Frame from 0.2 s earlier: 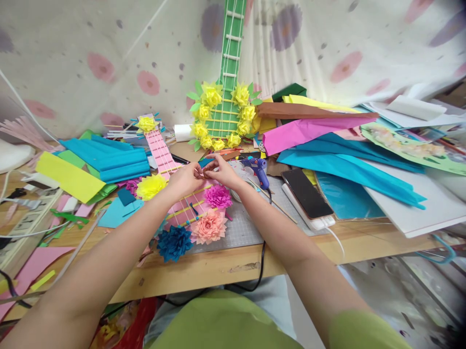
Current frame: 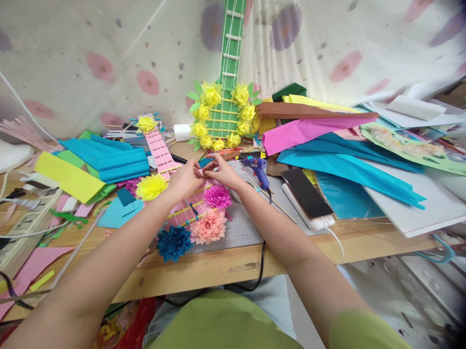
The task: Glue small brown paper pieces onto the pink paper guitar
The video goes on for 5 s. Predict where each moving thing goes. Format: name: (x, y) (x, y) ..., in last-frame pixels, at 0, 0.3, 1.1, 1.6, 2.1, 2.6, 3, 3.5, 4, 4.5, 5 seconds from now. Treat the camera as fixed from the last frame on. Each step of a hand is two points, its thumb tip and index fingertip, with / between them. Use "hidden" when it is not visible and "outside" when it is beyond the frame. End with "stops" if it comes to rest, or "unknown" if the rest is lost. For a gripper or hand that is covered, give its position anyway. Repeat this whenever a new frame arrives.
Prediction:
small brown paper piece: (203, 172) (204, 171) (184, 164) (170, 172) (179, 174) stops
left hand: (203, 179)/(200, 171) (203, 177)/(199, 167) (194, 172)/(185, 159) (180, 175)/(175, 176) (189, 180)/(184, 181) (186, 178)/(186, 177) (185, 176)/(185, 182) (188, 172)/(185, 181) (185, 176)/(185, 181) (189, 179)/(182, 179) (180, 174)/(181, 176)
right hand: (205, 173)/(205, 159) (205, 173)/(204, 158) (221, 157)/(221, 149) (278, 162)/(278, 161) (249, 170)/(255, 168) (249, 171)/(256, 171) stops

